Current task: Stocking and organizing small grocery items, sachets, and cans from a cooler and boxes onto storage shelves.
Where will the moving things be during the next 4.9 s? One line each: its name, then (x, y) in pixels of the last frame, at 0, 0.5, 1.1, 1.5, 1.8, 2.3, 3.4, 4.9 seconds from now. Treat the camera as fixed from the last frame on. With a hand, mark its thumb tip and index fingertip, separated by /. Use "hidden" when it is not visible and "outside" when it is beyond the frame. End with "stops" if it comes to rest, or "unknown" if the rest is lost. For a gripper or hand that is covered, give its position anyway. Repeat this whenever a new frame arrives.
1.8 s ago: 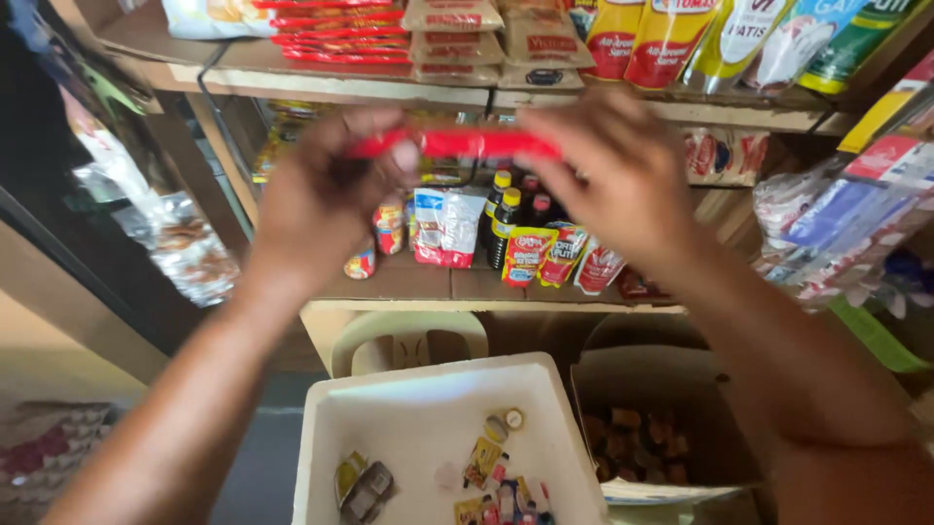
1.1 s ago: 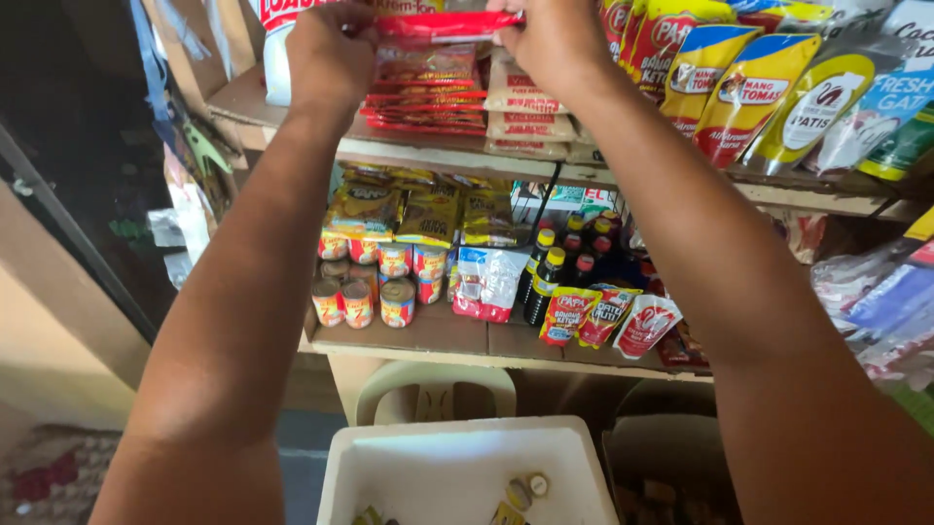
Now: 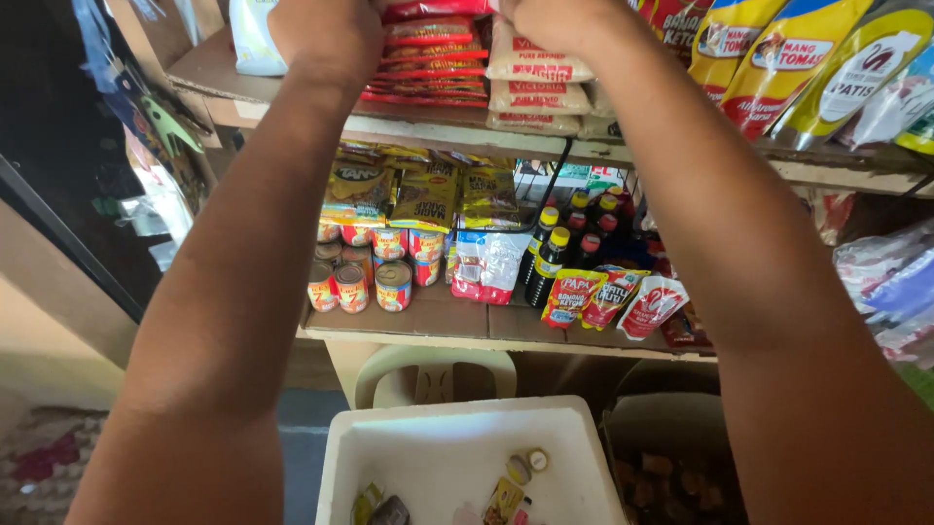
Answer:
silver, red and blue pouches: (487, 265) (487, 265) (507, 257) (499, 287) (469, 295) (383, 243) (353, 244) (352, 232)
Chubby candy bag: hidden hidden hidden hidden (517, 260) (517, 260) (490, 259) hidden
right hand: outside/(514, 2) (658, 156)/(663, 154) (504, 289)/(527, 266) (509, 318)/(519, 299) (483, 331)/(486, 312) (400, 250)/(404, 237) (504, 271)/(514, 243) (469, 208)/(479, 187)

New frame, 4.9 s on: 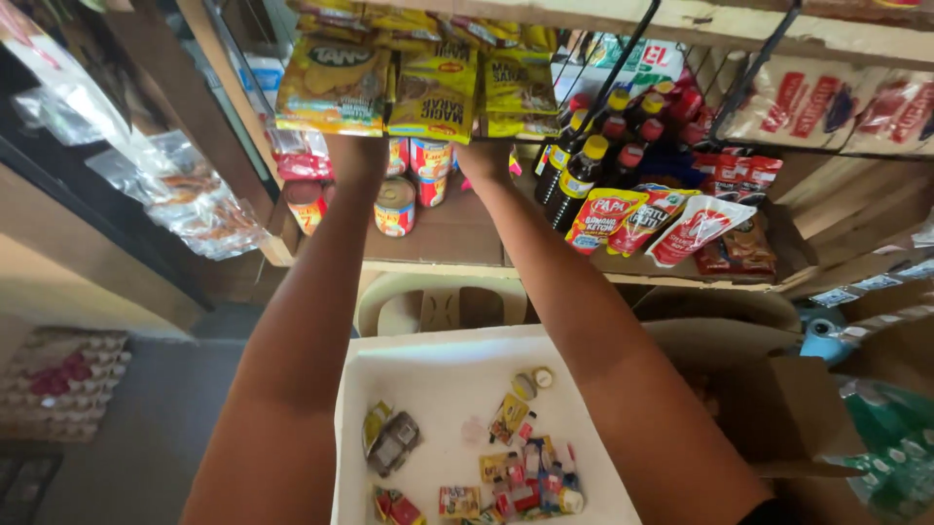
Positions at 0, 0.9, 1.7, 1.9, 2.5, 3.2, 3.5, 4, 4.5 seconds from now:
pink candy packets: (511, 165) (506, 159) (507, 187) (506, 232) (682, 378) (868, 205) (821, 183) (823, 185) (817, 173)
left hand: (377, 120)/(372, 115) (478, 185)/(485, 144) (504, 181)/(475, 167) (493, 222)/(473, 221) (668, 380)/(639, 355) (878, 205)/(834, 190) (815, 179)/(781, 167) (827, 186)/(805, 161) (833, 182)/(814, 154)
right hand: (452, 125)/(463, 98) (499, 180)/(521, 135) (525, 176)/(531, 161) (529, 230)/(528, 214) (722, 391)/(705, 375) (908, 212)/(889, 205) (868, 188)/(898, 163) (855, 211)/(888, 164) (825, 215)/(859, 161)

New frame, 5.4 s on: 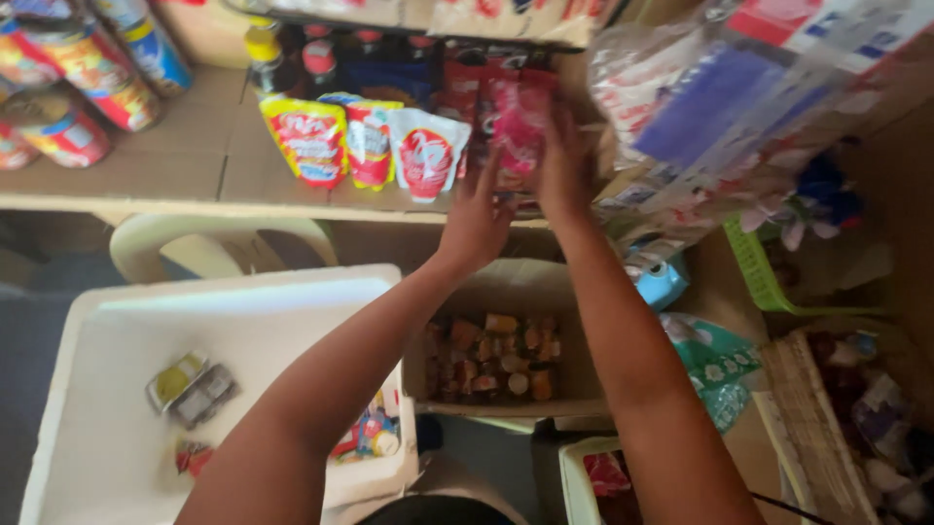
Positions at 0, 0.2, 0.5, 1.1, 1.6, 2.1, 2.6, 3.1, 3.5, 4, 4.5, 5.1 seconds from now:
pink candy packets: (522, 124) (524, 130) (538, 152) hidden hidden (515, 124) stops
small clear bottle with black cap: hidden hidden hidden (323, 424) (323, 447) (285, 405) (282, 376) (303, 395) (314, 385) (314, 382) (315, 363) (337, 339)
left hand: (511, 204)/(491, 142) (507, 220)/(493, 162) (468, 272)/(460, 238) (260, 411)/(259, 407) (280, 442)/(284, 438) (268, 401)/(277, 384) (268, 347)/(279, 341) (288, 371)/(304, 356) (315, 395)/(314, 371) (314, 391)/(314, 363) (316, 375)/(317, 351) (335, 357)/(332, 321)
right hand: (546, 124)/(546, 93) (537, 147)/(548, 94) (520, 204)/(531, 164) (350, 414)/(350, 404) (324, 458)/(319, 444) (277, 419)/(272, 396) (279, 395)/(296, 369) (306, 422)/(325, 410) (316, 406)/(329, 363) (322, 400)/(328, 364) (320, 388)/(328, 355) (348, 360)/(356, 324)

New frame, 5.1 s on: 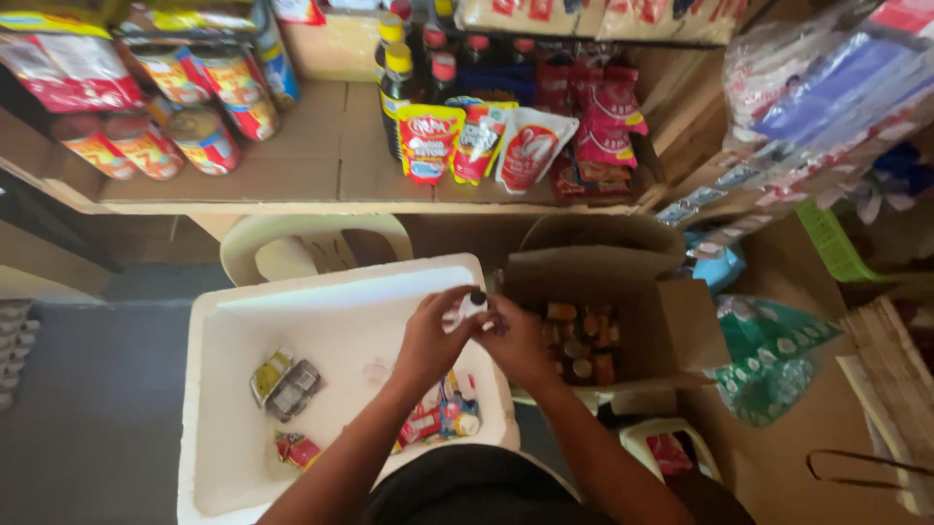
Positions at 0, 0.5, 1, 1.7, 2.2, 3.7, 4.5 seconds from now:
small clear bottle with black cap: (470, 308) (501, 290) (560, 216) (560, 161) (532, 190) (283, 100) hidden
left hand: (479, 320)/(473, 289) (512, 300)/(506, 265) (539, 237)/(543, 215) (546, 204)/(551, 163) (527, 228)/(519, 185) (290, 187)/(272, 159) (375, 409)/(370, 393)
right hand: (473, 330)/(476, 298) (503, 313)/(509, 277) (547, 231)/(561, 210) (550, 164)/(567, 159) (526, 205)/(545, 188) (278, 95)/(285, 80) (434, 393)/(434, 388)

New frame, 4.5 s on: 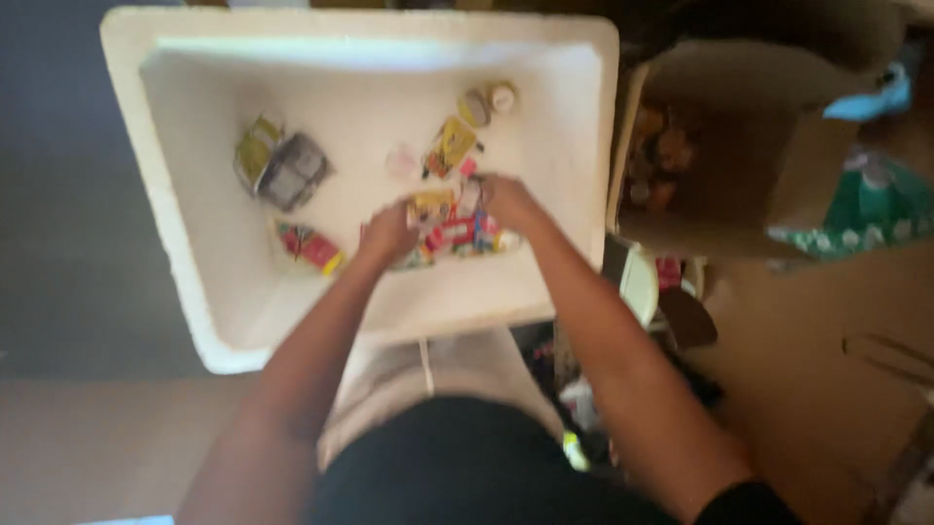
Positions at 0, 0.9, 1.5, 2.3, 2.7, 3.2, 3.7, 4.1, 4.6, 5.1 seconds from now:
small clear bottle with black cap: (433, 238) (430, 219) (440, 143) outside hidden hidden hidden hidden hidden hidden
small clear bottle with black cap: (468, 197) (471, 209) (568, 152) hidden hidden hidden hidden hidden hidden hidden
small clear bottle with black cap: (404, 162) (404, 162) (404, 162) (404, 162) (404, 162) (404, 162) (404, 162) (404, 162) (404, 162) (379, 162)
small clear bottle with black cap: (468, 166) (468, 166) (468, 166) (468, 166) (468, 166) (468, 166) (468, 166) (468, 166) (468, 166) (438, 132)
left hand: (421, 224)/(411, 199) (430, 228)/(431, 199) (429, 133)/(444, 33) outside outside outside outside outside (388, 167)/(388, 142) (382, 167)/(382, 155)
right hand: (484, 204)/(482, 196) (472, 218)/(467, 187) (564, 146)/(551, 71) outside unknown

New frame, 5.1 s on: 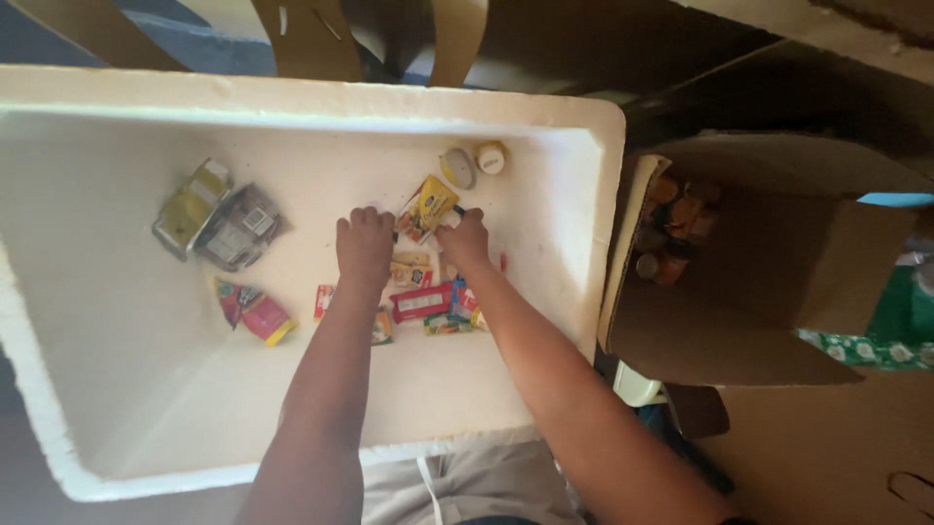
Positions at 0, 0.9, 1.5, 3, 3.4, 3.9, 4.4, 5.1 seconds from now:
small clear bottle with black cap: (379, 229) outside hidden hidden hidden hidden hidden hidden
left hand: (382, 236)/(383, 223) (440, 429)/(468, 288) unknown
right hand: (433, 231)/(467, 216) (569, 441)/(568, 277) unknown

